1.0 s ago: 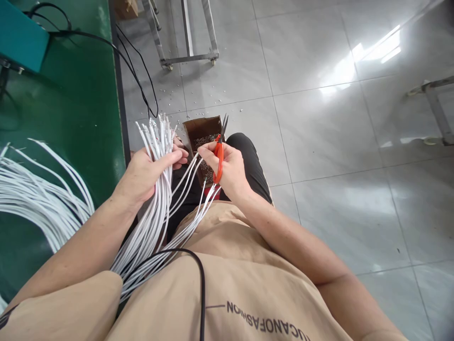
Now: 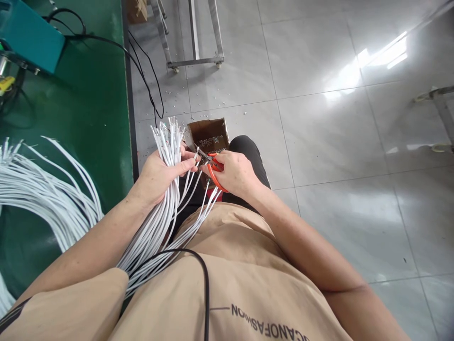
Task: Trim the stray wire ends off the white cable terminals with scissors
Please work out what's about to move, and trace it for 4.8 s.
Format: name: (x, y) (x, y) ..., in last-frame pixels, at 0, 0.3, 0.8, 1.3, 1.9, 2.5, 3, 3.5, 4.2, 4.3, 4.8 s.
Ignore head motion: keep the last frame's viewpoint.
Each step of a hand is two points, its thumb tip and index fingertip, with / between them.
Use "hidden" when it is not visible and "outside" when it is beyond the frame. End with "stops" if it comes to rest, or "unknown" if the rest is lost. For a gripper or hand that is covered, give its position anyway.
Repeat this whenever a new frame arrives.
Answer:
orange-handled scissors: (211, 165) (212, 166) (211, 168) (226, 158) (222, 156) (223, 154) (217, 155) (218, 160) (206, 169) (207, 169) (224, 152)
right hand: (205, 166)/(218, 173) (210, 167)/(221, 172) (208, 169)/(219, 175) (207, 161)/(208, 164) (199, 156)/(202, 164) (205, 151)/(205, 153) (196, 152)/(197, 157) (203, 157)/(214, 169) (193, 167)/(211, 177) (194, 167)/(212, 177) (203, 155)/(199, 154)

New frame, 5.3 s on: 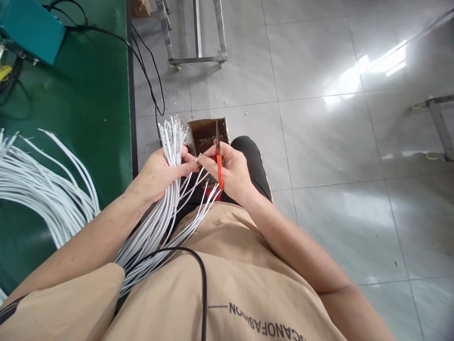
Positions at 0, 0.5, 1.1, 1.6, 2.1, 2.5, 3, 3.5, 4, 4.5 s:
orange-handled scissors: (219, 157) (215, 158) (212, 156) (214, 160) (214, 161) (209, 170) (207, 171) (209, 172) (210, 172) (220, 155)
right hand: (202, 157)/(206, 163) (202, 153)/(204, 157) (195, 154)/(195, 159) (194, 156)/(194, 159) (197, 152)/(200, 169) (199, 171)/(212, 179) (204, 172)/(212, 180) (206, 173)/(215, 180) (208, 172)/(216, 180) (201, 157)/(198, 158)

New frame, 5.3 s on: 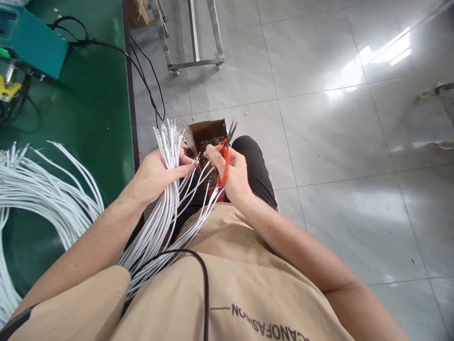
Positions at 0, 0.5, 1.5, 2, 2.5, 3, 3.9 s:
orange-handled scissors: (226, 154) (215, 177) (215, 150) (207, 166) (207, 166) (217, 153) (219, 157)
right hand: (203, 152)/(204, 161) (207, 173)/(208, 175) (194, 154)/(195, 160) (204, 167)/(212, 173) (205, 168)/(213, 173) (204, 155)/(196, 151) (203, 154)/(205, 163)

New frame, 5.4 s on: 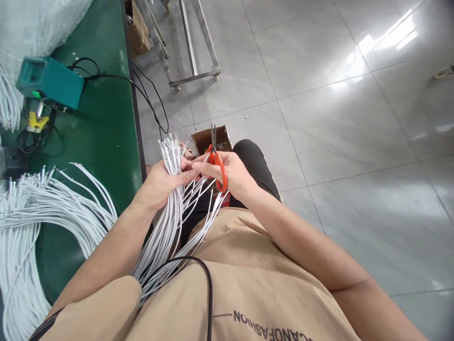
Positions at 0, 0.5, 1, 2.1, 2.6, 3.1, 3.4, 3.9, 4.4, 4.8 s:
orange-handled scissors: (216, 159) (219, 159) (220, 169) (213, 177) (223, 165) (219, 159) (226, 160) stops
right hand: (195, 163)/(198, 168) (198, 161)/(200, 167) (207, 168)/(214, 174) (210, 177)/(218, 182) (208, 167)/(209, 169) (202, 166)/(202, 166) (205, 161)/(201, 166) (201, 162)/(201, 165) (201, 167)/(202, 168) (204, 164)/(200, 168)

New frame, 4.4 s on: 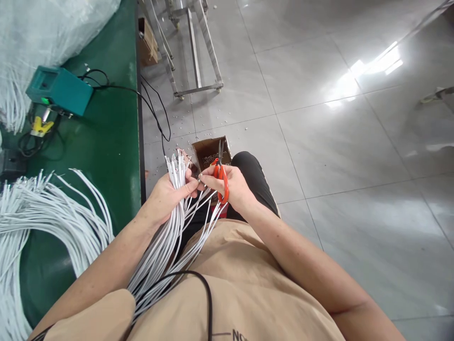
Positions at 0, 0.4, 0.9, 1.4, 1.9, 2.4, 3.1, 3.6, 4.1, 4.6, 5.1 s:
orange-handled scissors: (221, 172) (222, 174) (214, 191) (229, 174) (217, 161) (212, 174) (213, 176) (208, 183) (209, 183) (218, 170) (218, 173)
right hand: (200, 179)/(201, 180) (203, 177)/(199, 181) (202, 186)/(203, 189) (213, 172)/(214, 177) (203, 159)/(199, 159) (195, 177)/(196, 180) (206, 176)/(216, 184) (205, 183)/(216, 191) (208, 184)/(216, 188) (202, 174)/(200, 174) (199, 177)/(193, 176)

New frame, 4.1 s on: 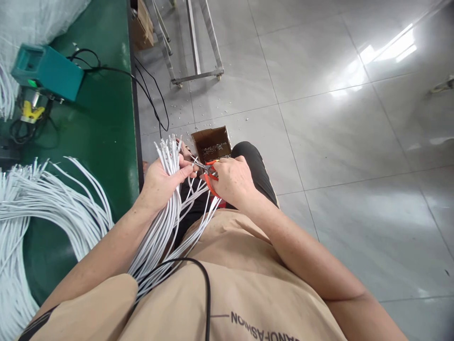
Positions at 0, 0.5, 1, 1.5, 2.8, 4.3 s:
orange-handled scissors: (209, 172) (218, 158) (218, 161) hidden (210, 163) (217, 160)
right hand: (208, 172)/(216, 178) (202, 162)/(200, 163) (198, 164)/(193, 164) unknown

